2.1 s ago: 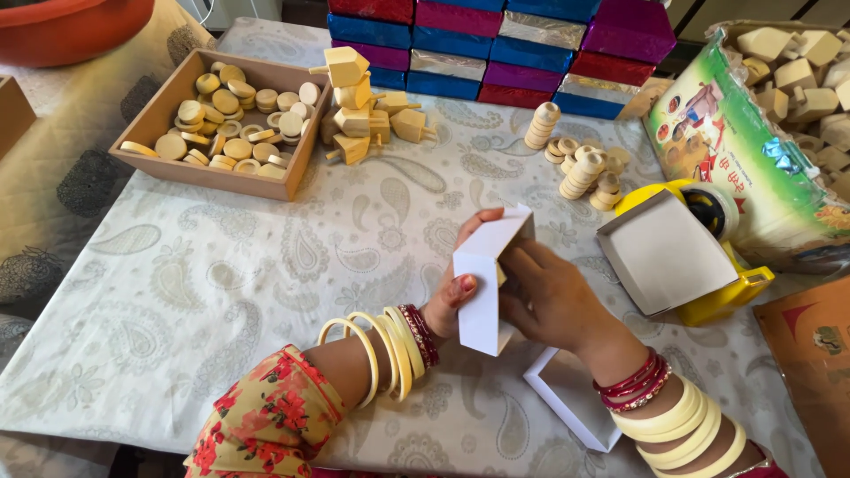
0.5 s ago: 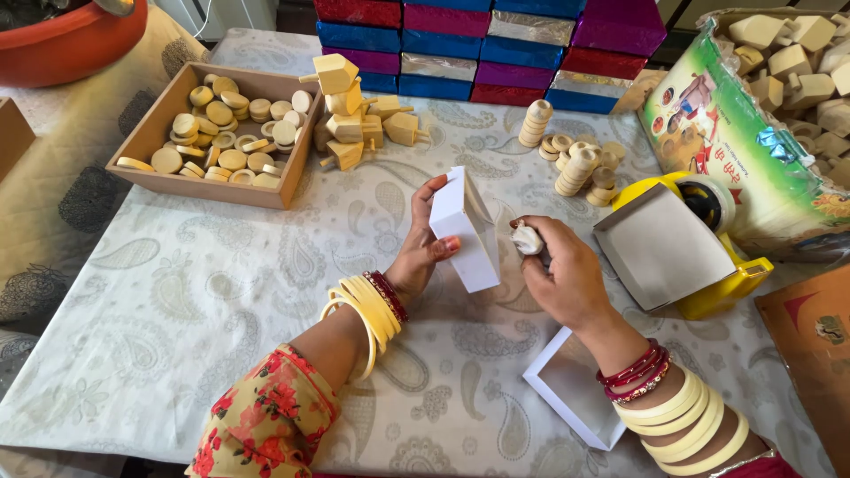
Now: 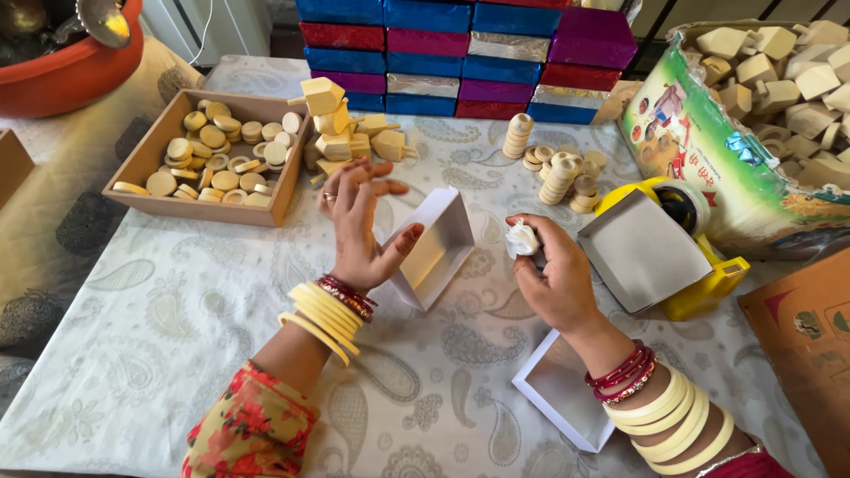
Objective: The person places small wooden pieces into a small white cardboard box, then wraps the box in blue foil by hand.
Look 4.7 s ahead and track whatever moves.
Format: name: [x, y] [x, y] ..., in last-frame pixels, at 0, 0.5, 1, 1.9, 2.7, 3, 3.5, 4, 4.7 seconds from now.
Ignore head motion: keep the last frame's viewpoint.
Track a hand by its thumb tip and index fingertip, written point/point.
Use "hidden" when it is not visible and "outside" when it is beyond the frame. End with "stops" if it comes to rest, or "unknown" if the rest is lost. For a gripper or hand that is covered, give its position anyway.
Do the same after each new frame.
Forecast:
white cardboard box half: [432, 248] [410, 241] stops
white cardboard box half: [564, 390] [564, 390] [576, 377] [495, 304] [497, 254] [520, 288] [533, 298] [513, 276] [549, 286]
white wiping cloth: [522, 239] [601, 209] [618, 207] [504, 243] [486, 314] [520, 265] [536, 271] [505, 284] [565, 230]
left hand: [419, 228]/[399, 183] [527, 419]/[548, 365] [538, 443]/[545, 414] [472, 263]/[487, 272] [470, 280]/[484, 274] [525, 331]/[510, 326] [514, 378]/[544, 309] [529, 330]/[533, 282] [524, 344]/[519, 311]
right hand: [522, 257]/[513, 223] [591, 219]/[609, 187] [611, 221]/[628, 189] [516, 263]/[511, 213] [489, 308]/[480, 273] [546, 268]/[521, 246] [555, 267]/[528, 259] [520, 277]/[508, 262] [578, 222]/[557, 220]

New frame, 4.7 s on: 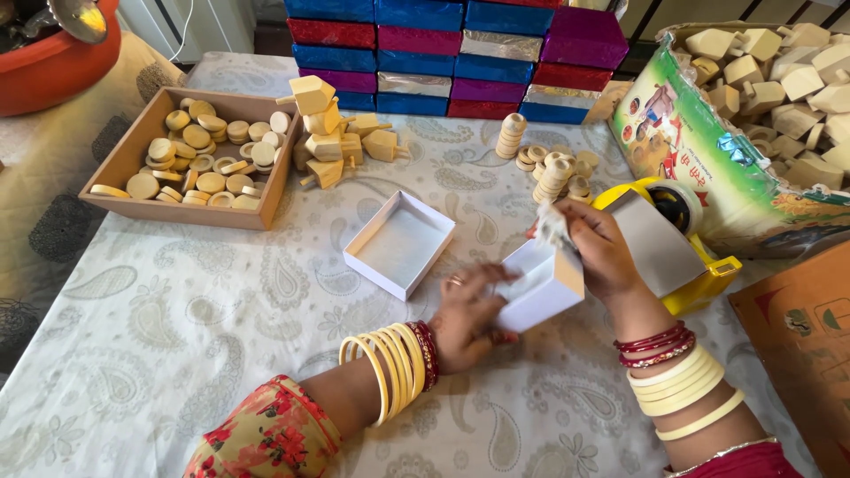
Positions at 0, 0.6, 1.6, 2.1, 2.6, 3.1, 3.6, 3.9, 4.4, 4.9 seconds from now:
white cardboard box half: [539, 283] [461, 252] [499, 298] [482, 295] [472, 283] [476, 289] [469, 294] [479, 294] [468, 283] [476, 294]
white wiping cloth: [552, 226] [516, 281] hidden hidden hidden hidden [505, 264] hidden hidden hidden
left hand: [514, 342]/[509, 309] [400, 239]/[469, 224] [477, 271]/[500, 285] [469, 273]/[493, 265] [461, 285]/[465, 224] [468, 307]/[472, 231] [455, 271]/[490, 281] [467, 276]/[487, 243] [452, 267]/[461, 234] [461, 291]/[476, 237]
right hand: [566, 217]/[544, 216] [540, 274]/[522, 264] [475, 343]/[478, 345] [496, 276]/[491, 256] [468, 313]/[459, 293] [474, 339]/[452, 319] [509, 270]/[509, 263] [500, 273]/[496, 260] [474, 313]/[468, 295] [477, 322]/[469, 309]

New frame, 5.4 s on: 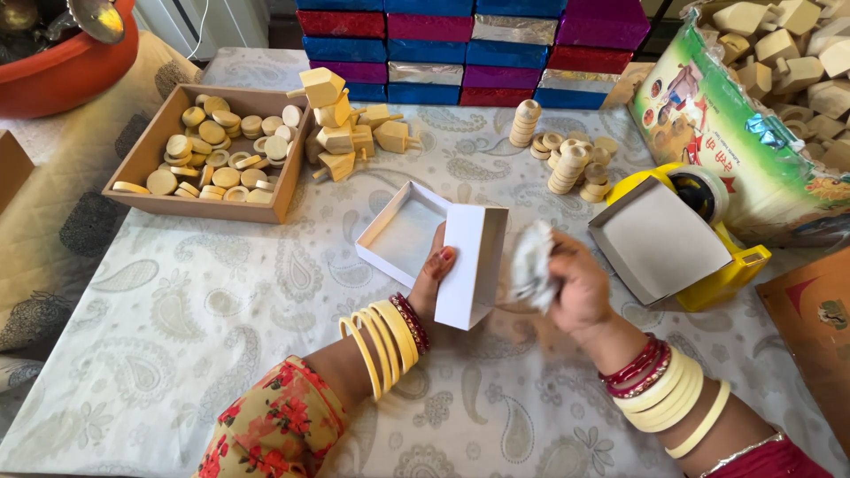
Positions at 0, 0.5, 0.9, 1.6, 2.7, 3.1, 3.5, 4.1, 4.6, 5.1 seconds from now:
white cardboard box half: [470, 266] [537, 345] [492, 245] [473, 245] [416, 233] stops
white wiping cloth: [533, 266] hidden hidden hidden [481, 243] [505, 233] [507, 224] [482, 257] [534, 220] [512, 261]
red and orange printed box lid: [659, 239] [673, 234] [671, 232] [623, 235] [486, 249] [470, 239] [472, 243] [516, 241] [481, 240] [438, 211]
left hand: [451, 250]/[470, 221] [507, 390]/[555, 315] [453, 236]/[443, 209] [504, 302]/[501, 257] [494, 292]/[502, 280] [475, 273]/[476, 249] [483, 283]/[484, 249] [496, 327]/[506, 292] [495, 304]/[481, 246] [461, 258]/[446, 223]
right hand: [539, 265]/[520, 245] [563, 246]/[586, 234] [587, 243]/[599, 232] [638, 196]/[665, 188] [500, 269]/[476, 246] [523, 236]/[514, 221] [520, 233]/[512, 218] [500, 298]/[482, 298] [535, 222]/[535, 197] [540, 252]/[547, 221]

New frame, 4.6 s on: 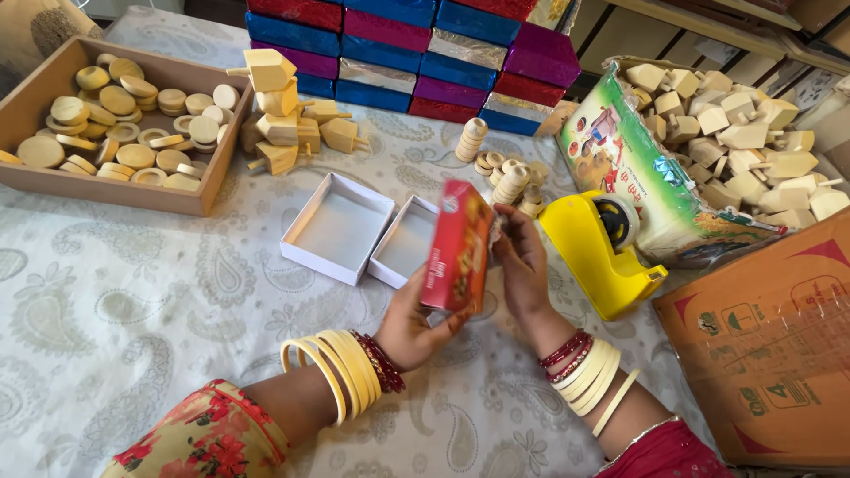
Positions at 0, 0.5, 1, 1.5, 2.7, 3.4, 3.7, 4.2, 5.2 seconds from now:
white cardboard box half: [404, 243] [404, 243] [404, 243] [404, 243] [404, 243] [404, 243] [404, 243] [404, 243] [443, 244]
white wiping cloth: [495, 232] [480, 270] [424, 269] [532, 234] [414, 276] [423, 286] [428, 347] [549, 300] [576, 289]
red and orange printed box lid: [458, 248] [413, 216] [455, 238] [460, 264] [427, 293] [423, 276] [426, 269] [274, 213] [200, 241]
left hand: [462, 314]/[452, 255] [427, 266]/[413, 229] [363, 242]/[420, 229] [407, 253]/[405, 221] [343, 240]/[443, 219] [381, 309]/[410, 206] [377, 305]/[409, 201] [185, 154]/[295, 126] [180, 170]/[207, 190]
right hand: [498, 235]/[497, 210] [506, 264]/[514, 234] [433, 319]/[401, 308] [554, 222]/[569, 194] [446, 319]/[428, 305] [443, 310]/[426, 298] [439, 336]/[419, 328] [541, 258]/[541, 237] [470, 303]/[463, 276]

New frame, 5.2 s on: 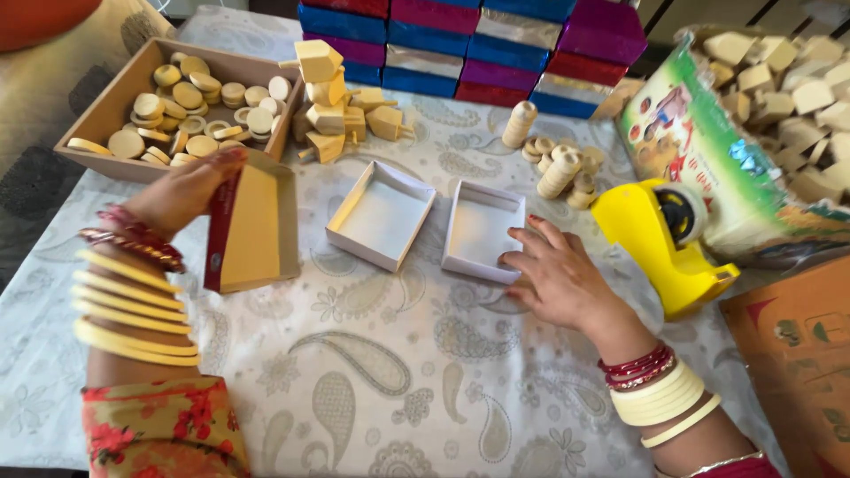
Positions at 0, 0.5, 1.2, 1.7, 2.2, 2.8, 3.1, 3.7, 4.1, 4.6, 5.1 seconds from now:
red and orange printed box lid: [252, 222] [246, 252] [221, 277] stops
wooden spinning top: [317, 60] [317, 60] [329, 64] [409, 104] [504, 194] [495, 209] [498, 244] [486, 262] stops
wooden spinning top: [325, 89] [325, 89] [338, 88] [406, 128] [486, 213] [495, 204] [488, 212] stops
small wooden ring: hidden hidden hidden hidden hidden hidden hidden [582, 161] [567, 165] [565, 175] [556, 185]
left hand: [236, 155]/[260, 174] [239, 196]/[253, 187] [355, 105]/[313, 28] [409, 131]/[395, 85] [494, 215]/[507, 183] [485, 219]/[498, 186] [492, 256]/[499, 229] [486, 249]/[491, 230] [495, 166]/[488, 163] [494, 207]/[496, 197] [521, 199]/[518, 184]
right hand: [511, 292]/[505, 264] [503, 275]/[492, 257] [500, 273]/[492, 257] [528, 245]/[531, 220] [549, 236]/[559, 203] [537, 242]/[546, 208] [536, 244]/[544, 209] [578, 210]/[607, 161] [555, 195]/[565, 165] [555, 190]/[570, 172] [552, 200]/[564, 189]

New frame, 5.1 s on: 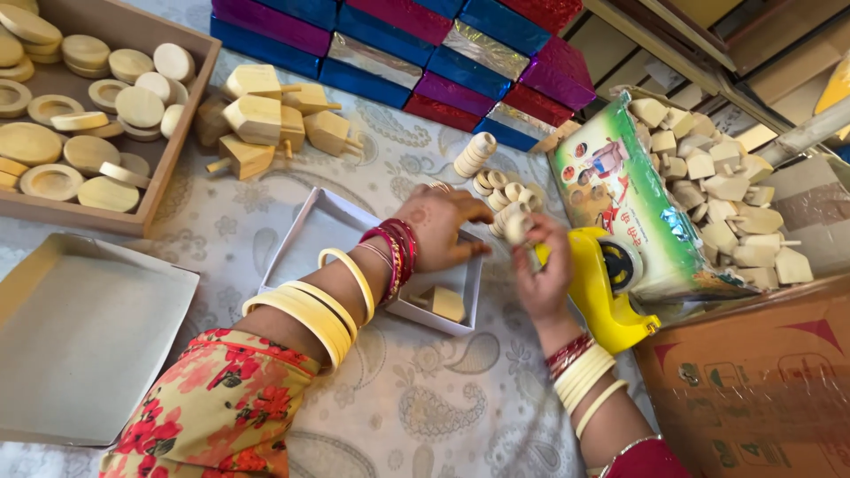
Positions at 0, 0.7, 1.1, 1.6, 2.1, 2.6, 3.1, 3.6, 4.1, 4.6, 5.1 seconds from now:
small wooden ring: [518, 227] [417, 272] [412, 279] hidden hidden hidden hidden hidden hidden [418, 280] [418, 280]
small wooden ring: hidden [518, 221] [478, 255] [456, 291] stops
small wooden ring: hidden hidden [525, 220] [525, 220] [525, 220] [519, 219] [499, 232] [443, 276] stops
left hand: [484, 240]/[480, 222] [416, 295]/[424, 266] [417, 291]/[423, 263] [429, 302]/[431, 289] [418, 291]/[417, 270] [413, 271]/[411, 263] [411, 272]/[406, 267] [409, 277]/[412, 275] [414, 274]/[415, 270] [419, 262]/[430, 263] [380, 289]/[341, 251]
right hand: [514, 243]/[528, 234] [522, 235]/[521, 213] [487, 265]/[493, 256] [462, 294]/[455, 284] [482, 309]/[462, 294] [511, 244]/[517, 217] [500, 249]/[505, 242] [453, 294]/[452, 280] [472, 275]/[467, 267] [508, 276]/[492, 262] [516, 248]/[509, 243]

